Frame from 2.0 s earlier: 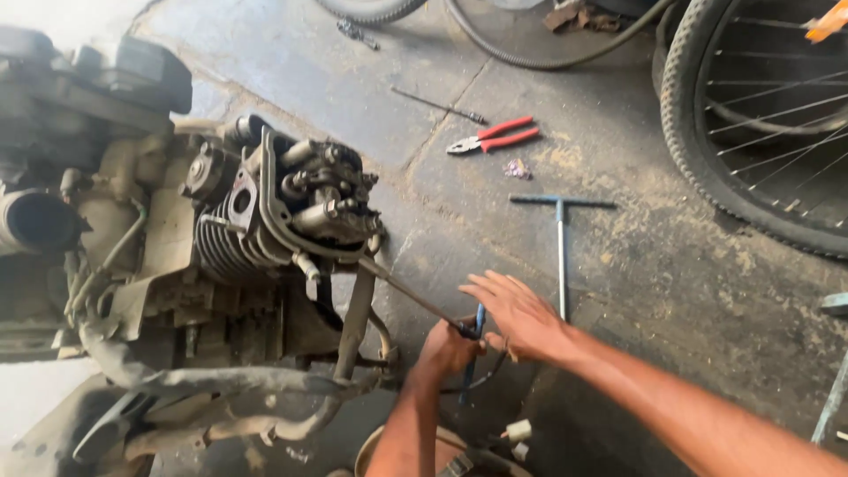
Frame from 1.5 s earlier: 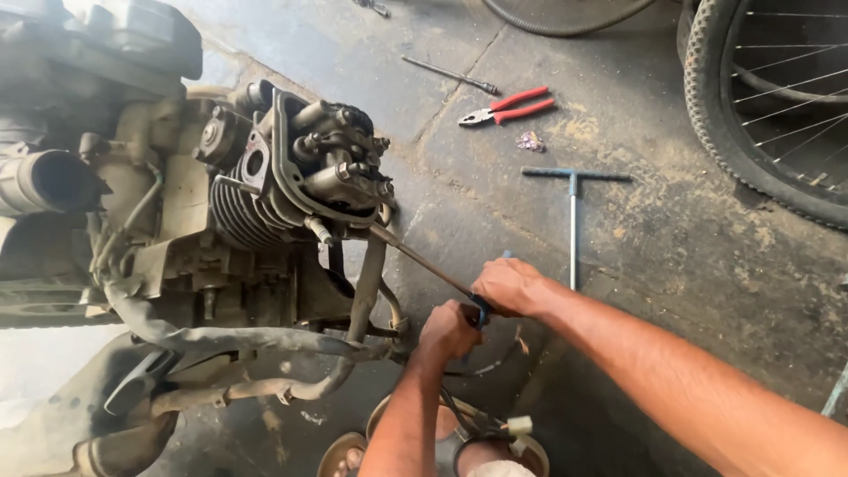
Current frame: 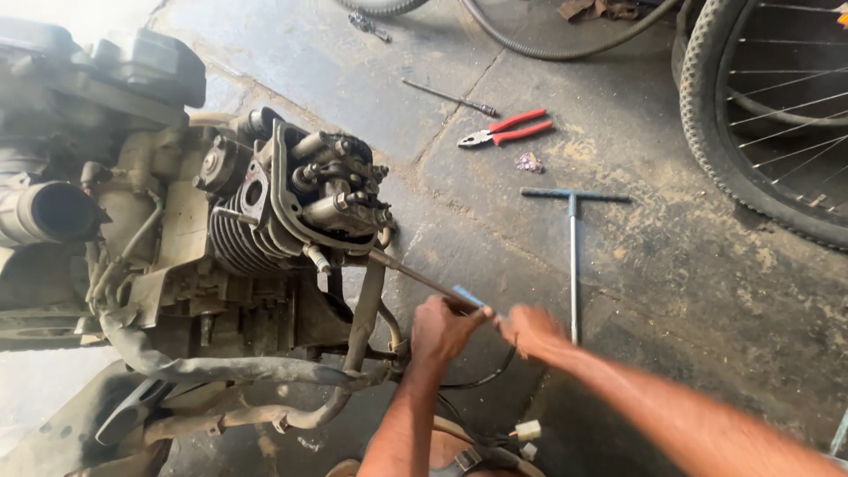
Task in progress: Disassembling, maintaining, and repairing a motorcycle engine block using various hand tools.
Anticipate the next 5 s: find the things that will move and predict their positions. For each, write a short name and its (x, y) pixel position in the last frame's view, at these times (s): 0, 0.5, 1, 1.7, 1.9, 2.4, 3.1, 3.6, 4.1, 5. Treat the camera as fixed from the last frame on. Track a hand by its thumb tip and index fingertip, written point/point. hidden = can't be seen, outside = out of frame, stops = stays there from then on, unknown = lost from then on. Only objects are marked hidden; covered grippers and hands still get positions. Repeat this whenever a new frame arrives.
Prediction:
left hand: (491, 307)/(473, 309) (474, 292)/(467, 306) (469, 285)/(461, 297) (464, 287)/(460, 297) (454, 280)/(447, 288) (438, 277)/(443, 271) (435, 281)/(441, 273) stops
right hand: (491, 324)/(508, 337) (496, 339)/(475, 281) (478, 323)/(480, 339) (473, 313)/(475, 316) (471, 322)/(477, 319) (471, 326)/(469, 313) (470, 327)/(491, 313) (488, 343)/(474, 290) (471, 330)/(486, 336) (474, 325)/(478, 315)

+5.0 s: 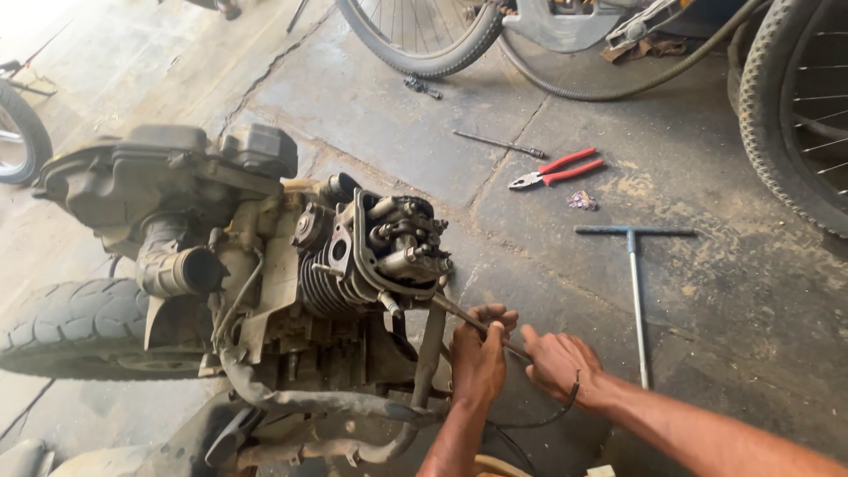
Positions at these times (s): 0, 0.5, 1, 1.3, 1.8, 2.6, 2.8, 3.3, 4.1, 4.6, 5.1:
left hand: (497, 324)/(503, 311) (503, 323)/(503, 325) (506, 323)/(509, 328) (503, 324)/(506, 323) (498, 322)/(504, 318) stops
right hand: (538, 364)/(542, 355) (533, 358)/(543, 360) (539, 376)/(552, 321) (529, 380)/(543, 380) (542, 375)/(548, 319) (542, 374)/(543, 378) (544, 388)/(575, 336) (545, 375)/(549, 384) (548, 404)/(545, 364) (546, 378)/(550, 382) (554, 399)/(539, 347)

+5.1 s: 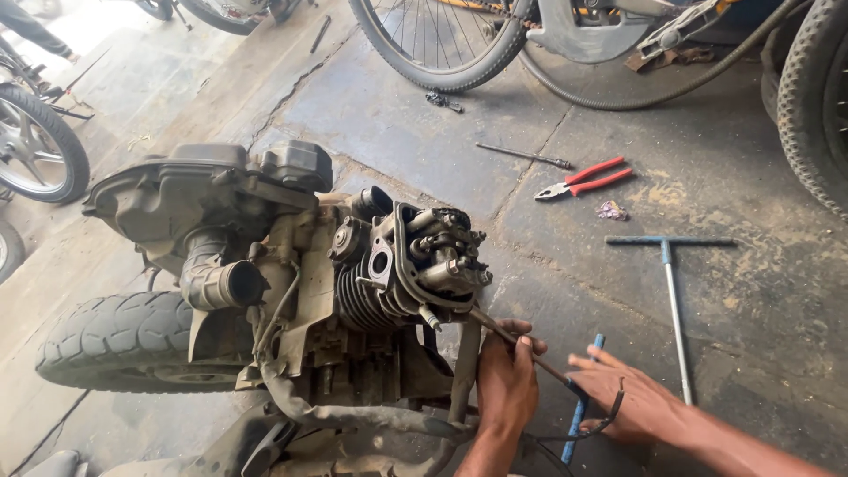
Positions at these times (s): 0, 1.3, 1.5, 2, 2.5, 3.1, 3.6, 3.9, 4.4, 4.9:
blue T-handle socket wrench with dark shaft: (530, 352) (531, 344) (526, 342) (539, 353) (524, 355) (559, 354) (619, 367) (636, 353) (542, 319) (542, 337)
left hand: (521, 341)/(525, 331) (518, 333)/(522, 323) (518, 333)/(522, 323) (522, 335)/(527, 326) (513, 337)/(521, 327) (548, 335)/(544, 326) (525, 320)/(541, 324) (536, 336)/(542, 352) (552, 322)/(535, 306) (525, 315)/(527, 317)
right hand: (583, 419)/(566, 364) (565, 405)/(571, 376) (565, 386)/(583, 379) (572, 388)/(602, 369) (562, 406)/(591, 414) (624, 385)/(612, 399) (690, 384)/(686, 394) (722, 368)/(715, 380) (612, 328)/(608, 344) (595, 353)/(594, 370)

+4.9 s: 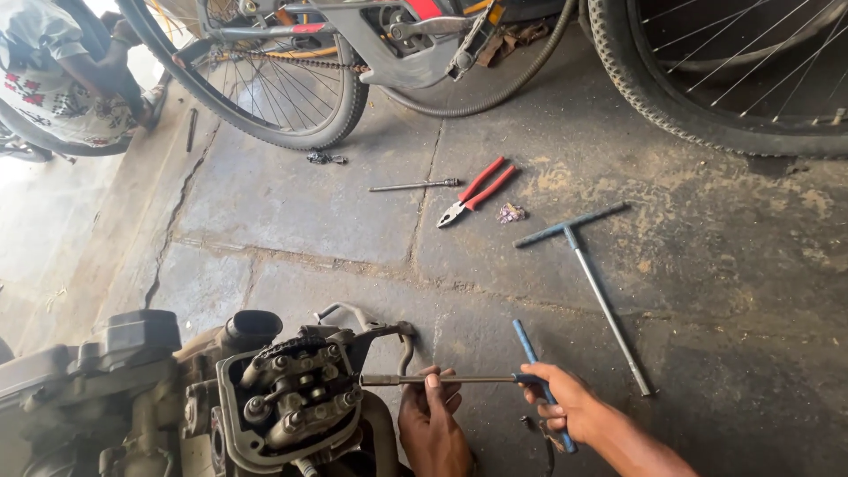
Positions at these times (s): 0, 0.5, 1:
right hand: (525, 369)/(530, 386) (518, 370)/(522, 389) (506, 355)/(502, 362)

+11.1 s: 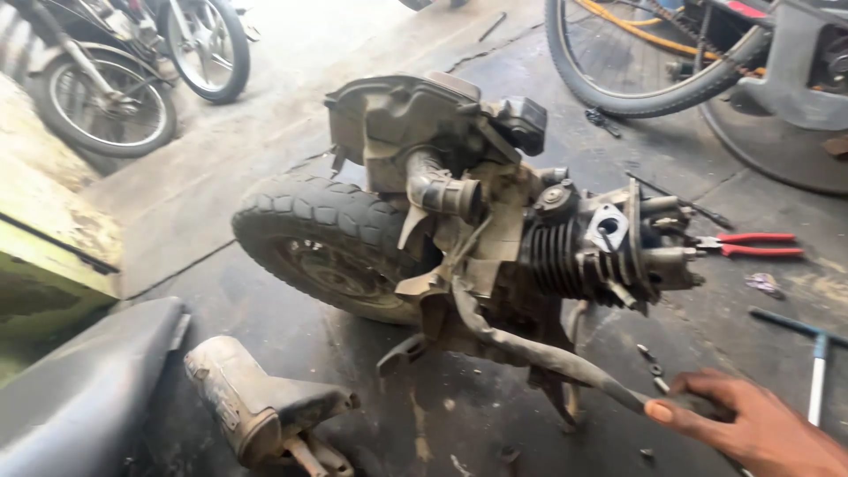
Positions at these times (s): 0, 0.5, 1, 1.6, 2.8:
scooter engine with rear wheel: (490, 252) (490, 252) (490, 252) (498, 247) (367, 310)
grey sleeved wiring harness: (556, 360) (511, 388) (492, 365) stops
right hand: (656, 404)/(690, 398) (577, 457)/(587, 458) (745, 201)/(693, 212) (598, 192)/(561, 193) (451, 357)/(429, 338)

